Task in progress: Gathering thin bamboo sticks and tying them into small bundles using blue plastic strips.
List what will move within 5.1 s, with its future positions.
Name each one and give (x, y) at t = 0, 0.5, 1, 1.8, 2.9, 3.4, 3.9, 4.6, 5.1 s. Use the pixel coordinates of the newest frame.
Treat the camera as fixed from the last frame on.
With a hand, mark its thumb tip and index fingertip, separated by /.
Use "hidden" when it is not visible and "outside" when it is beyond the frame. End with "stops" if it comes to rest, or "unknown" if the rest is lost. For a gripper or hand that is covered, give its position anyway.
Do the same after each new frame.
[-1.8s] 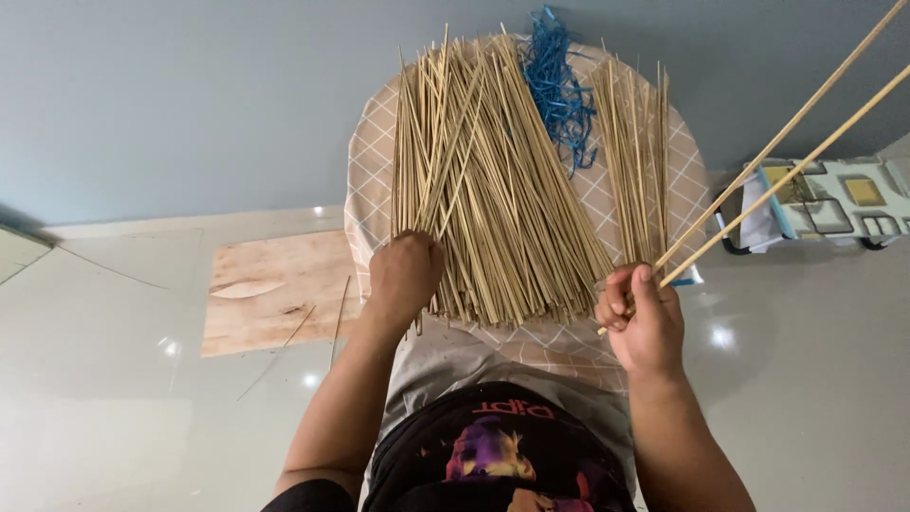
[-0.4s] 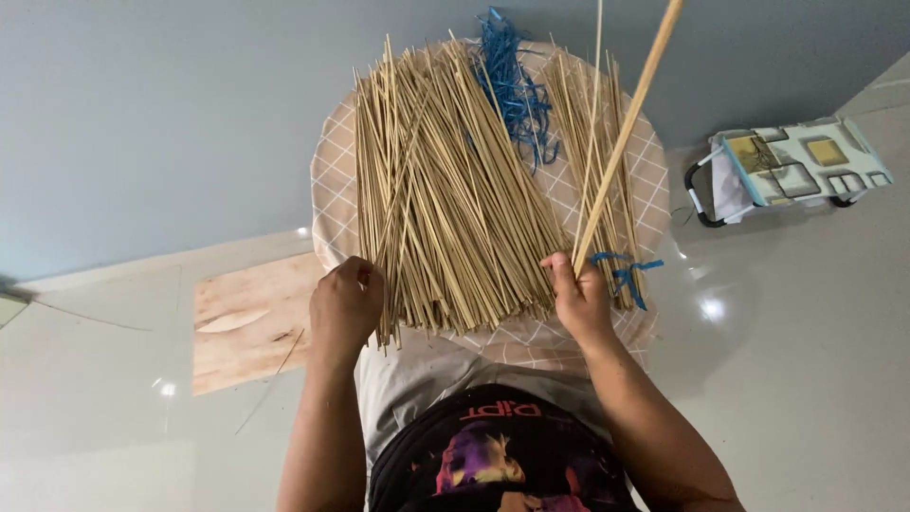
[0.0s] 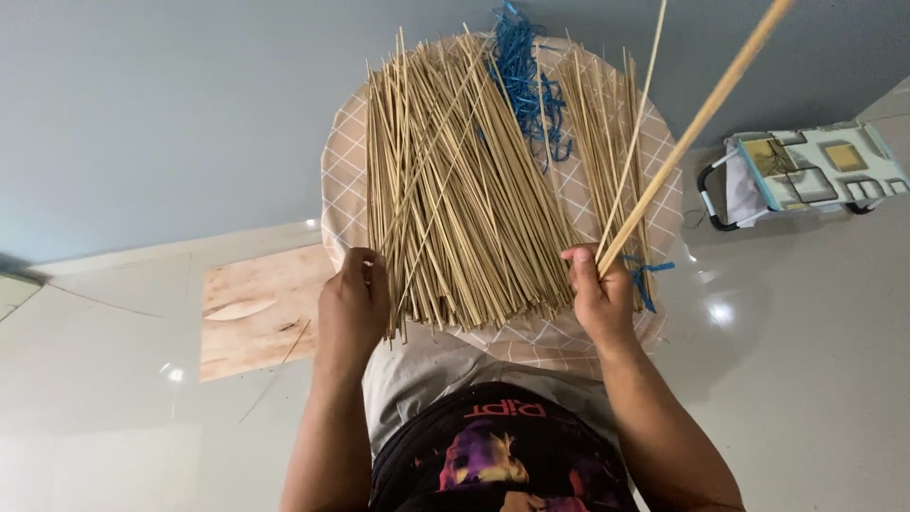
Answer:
bunch of thin bamboo sticks: (680, 148) (714, 140) (710, 144) (686, 139) (738, 239) (719, 143) (722, 141) (731, 140) (690, 148)
thin bamboo stick: (387, 178) (632, 164) (654, 116) hidden hidden hidden hidden hidden hidden
thin bamboo stick: hidden hidden hidden hidden hidden hidden (372, 178) (367, 180) (599, 174)
left hand: (383, 267)/(383, 267) (510, 315)/(508, 305) (494, 303)/(499, 296) (425, 273)/(421, 269) (416, 270)/(421, 259) (385, 282)/(379, 278) (370, 277)/(373, 279) (355, 272)/(354, 283) (501, 300)/(512, 291)
right hand: (580, 254)/(559, 257) (548, 259)/(522, 263) (576, 260)/(551, 249) (594, 244)/(573, 261) (688, 234)/(651, 231) (611, 241)/(587, 251) (608, 244)/(583, 256) (608, 248)/(582, 260) (536, 272)/(526, 250)

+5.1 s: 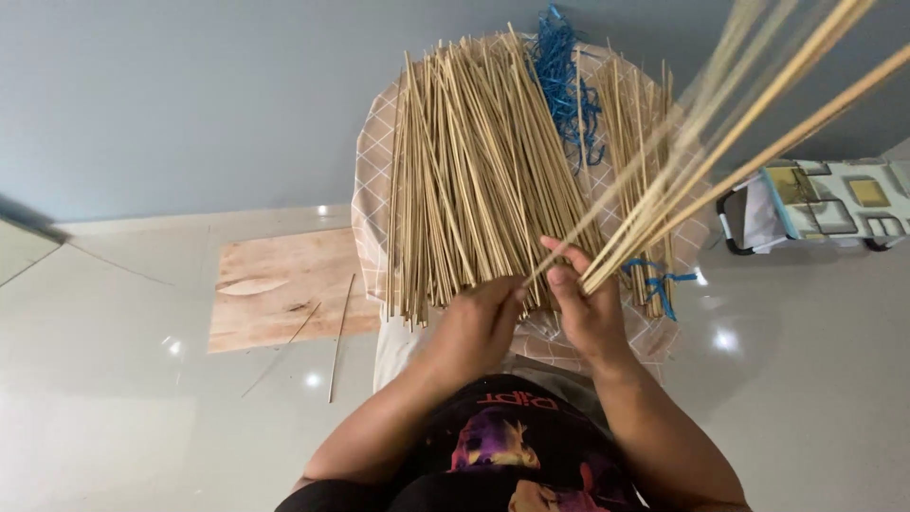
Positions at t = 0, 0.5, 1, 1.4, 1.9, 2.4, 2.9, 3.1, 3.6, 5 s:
bunch of thin bamboo sticks: (718, 159) (748, 248) (732, 235) (762, 259) (731, 171) (749, 283) (756, 276) (758, 247) (782, 270) (784, 105)
thin bamboo stick: (626, 178) (541, 139) (691, 137) hidden hidden hidden hidden hidden hidden hidden
pair of thin bamboo sticks: hidden hidden hidden (389, 183) (369, 178) (648, 160) (543, 145) hidden hidden hidden
left hand: (516, 296)/(528, 288) (516, 286)/(528, 288) (538, 319)/(548, 311) (372, 258)/(362, 279) (363, 270)/(370, 283) (532, 339)/(539, 339) (502, 309)/(514, 321) (535, 331)/(538, 335) (412, 276)/(412, 277) (376, 276)/(373, 293)
right hand: (553, 271)/(543, 249) (602, 251)/(569, 249) (602, 260)/(583, 278) (693, 248)/(670, 260) (620, 258)/(597, 270) (567, 312)/(539, 311) (620, 285)/(596, 290) (606, 297)/(588, 278) (679, 264)/(660, 274) (700, 133)/(700, 131)

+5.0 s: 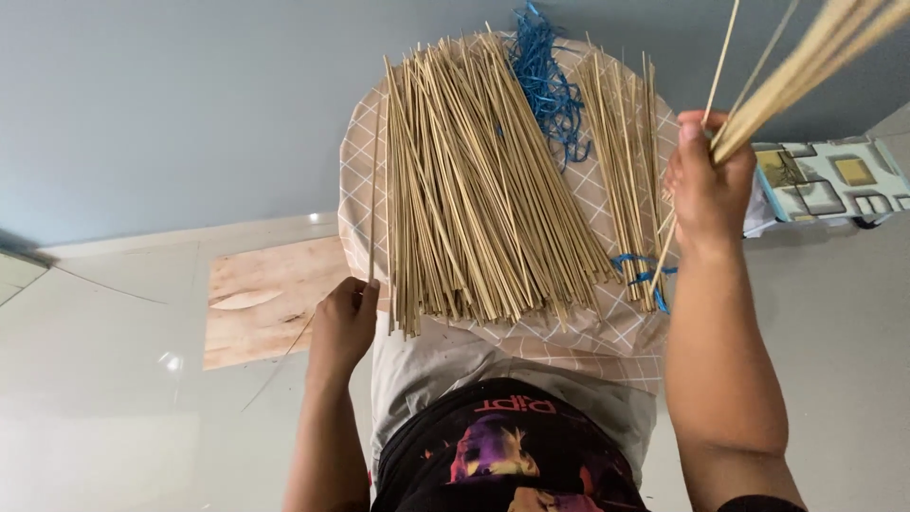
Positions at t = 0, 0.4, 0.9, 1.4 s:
bunch of thin bamboo sticks: (768, 97) (745, 174) (774, 194) (708, 198)
thin bamboo stick: (375, 185) (585, 160) hidden hidden
left hand: (373, 285)/(370, 302) (504, 299)/(498, 310) (559, 295)/(532, 307) (534, 301)/(517, 302)
right hand: (686, 128)/(686, 126) (592, 227)/(574, 200) (711, 221)/(690, 215) (625, 236)/(621, 262)

